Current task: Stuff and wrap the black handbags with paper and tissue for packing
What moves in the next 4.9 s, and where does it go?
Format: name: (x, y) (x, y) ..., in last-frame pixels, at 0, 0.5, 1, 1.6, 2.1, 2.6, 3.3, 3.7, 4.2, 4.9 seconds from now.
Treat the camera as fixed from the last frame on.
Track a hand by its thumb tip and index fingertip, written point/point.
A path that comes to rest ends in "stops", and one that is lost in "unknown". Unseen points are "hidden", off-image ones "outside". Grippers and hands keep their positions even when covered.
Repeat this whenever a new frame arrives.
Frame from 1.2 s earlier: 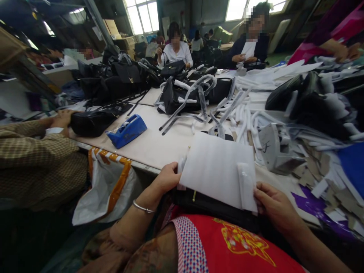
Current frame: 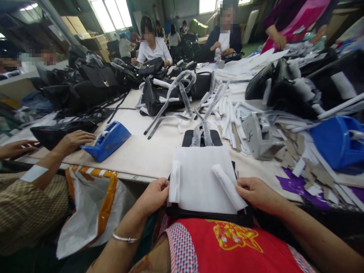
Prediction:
black handbag with wrapped straps: (202, 182) (203, 180) (202, 176) (199, 180) (200, 179) (200, 182) (198, 182) (199, 183) (201, 184) (202, 163)
left hand: (174, 188)/(172, 191) (167, 154)/(163, 158) (199, 126)/(197, 129) (198, 144)/(197, 139) (195, 146)/(194, 149) (196, 146)/(195, 149) (193, 146)/(196, 147) (194, 148)/(196, 148) (196, 147)/(196, 149) (196, 146)/(196, 149)
right hand: (232, 189)/(247, 196) (241, 180)/(253, 187) (228, 163)/(233, 170) (199, 127)/(200, 126) (209, 107)/(206, 101) unknown

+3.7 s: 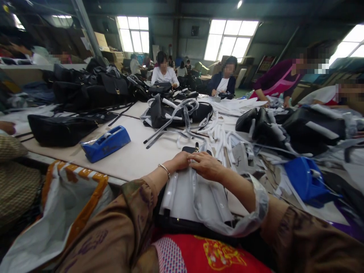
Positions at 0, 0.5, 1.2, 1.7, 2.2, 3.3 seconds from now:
black handbag with wrapped straps: (192, 200) (196, 199) (199, 177) (203, 162) (216, 168) (205, 181)
left hand: (191, 164)/(193, 165) (194, 163)/(193, 165) (194, 162)/(194, 165) (194, 161)/(194, 165) (216, 150)/(228, 139) (249, 163)/(247, 168)
right hand: (198, 168)/(188, 168) (212, 160)/(205, 159) (324, 96)/(310, 102) outside (322, 114)/(288, 122) (253, 156)/(248, 177)

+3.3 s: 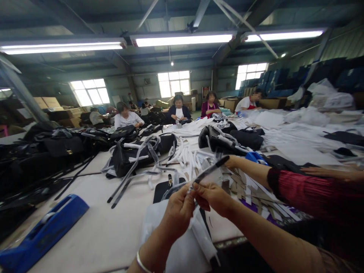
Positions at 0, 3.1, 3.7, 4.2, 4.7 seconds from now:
black handbag with wrapped straps: (173, 224) (169, 219) (167, 219) (178, 188) (176, 204)
left hand: (195, 190)/(200, 192) (155, 150)/(150, 146) (173, 200)/(182, 218) unknown
right hand: (195, 182)/(202, 201) (194, 221)/(186, 197) (184, 212)/(177, 208) (187, 215)/(181, 203) (186, 234)/(183, 231)

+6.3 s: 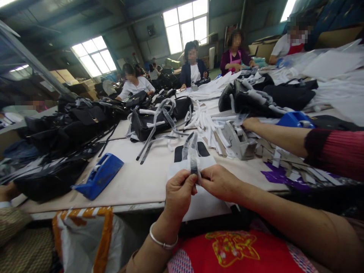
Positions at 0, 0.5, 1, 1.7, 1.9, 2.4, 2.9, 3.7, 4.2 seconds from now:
left hand: (196, 176)/(198, 178) (199, 179)/(196, 184) (198, 182)/(201, 180) (199, 179)/(197, 191) (198, 183)/(201, 191) (201, 183)/(199, 194) (205, 186)/(210, 190) (205, 187)/(209, 188) (197, 179)/(195, 185)
right hand: (197, 180)/(202, 190) (205, 178)/(207, 184) (204, 178)/(206, 181) (202, 186)/(202, 192) (204, 188)/(209, 195) (200, 187)/(205, 193) (210, 173)/(214, 182) (207, 174)/(214, 180) (205, 190)/(207, 195)

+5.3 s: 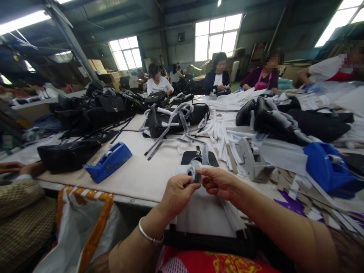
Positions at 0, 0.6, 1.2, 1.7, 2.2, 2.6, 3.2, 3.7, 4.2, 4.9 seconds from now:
black handbag with wrapped straps: (204, 209) (198, 202) (201, 205) (207, 207) (207, 205) (204, 204) (204, 207) stops
left hand: (199, 186)/(192, 194) (192, 170)/(189, 175) (174, 189)/(170, 187) (187, 208)/(179, 211) (199, 206)/(193, 209) (193, 203)/(190, 205) (196, 210)/(193, 210) (198, 212)/(195, 211) (193, 211)/(193, 216) (193, 213)/(192, 218)
right hand: (198, 170)/(204, 175) (191, 167)/(196, 175) (189, 176)/(194, 181) (193, 172)/(201, 176) (196, 192)/(200, 198) (197, 206)/(194, 203) (191, 197)/(195, 207) (194, 202)/(202, 211) (193, 197)/(199, 206) (194, 206)/(195, 207)

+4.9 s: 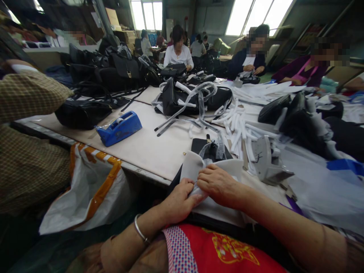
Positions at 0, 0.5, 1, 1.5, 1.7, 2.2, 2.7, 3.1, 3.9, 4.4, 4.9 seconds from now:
black handbag with wrapped straps: (210, 192) (211, 191) (213, 193) (215, 191) (218, 190) stops
brown cardboard strip: hidden hidden hidden hidden hidden (244, 150) (244, 150) (240, 150) (238, 149) (240, 148) (249, 173)
left hand: (202, 196)/(199, 201) (206, 197)/(208, 191) (205, 193)/(206, 192) (203, 191)/(204, 197) (201, 186)/(202, 195) (203, 186)/(204, 189) (202, 185)/(203, 182) (200, 186)/(202, 184) (204, 186)/(204, 183) (204, 187)/(203, 184) (202, 186)/(200, 181)
right hand: (202, 190)/(202, 191) (201, 193)/(200, 194) (211, 187)/(201, 183) (210, 184)/(204, 182) (222, 170)/(213, 159) (240, 162)/(243, 158) (249, 160)/(246, 161) (243, 159)/(241, 157) (240, 159)/(240, 159) (242, 159)/(243, 160) (260, 192)/(263, 192)

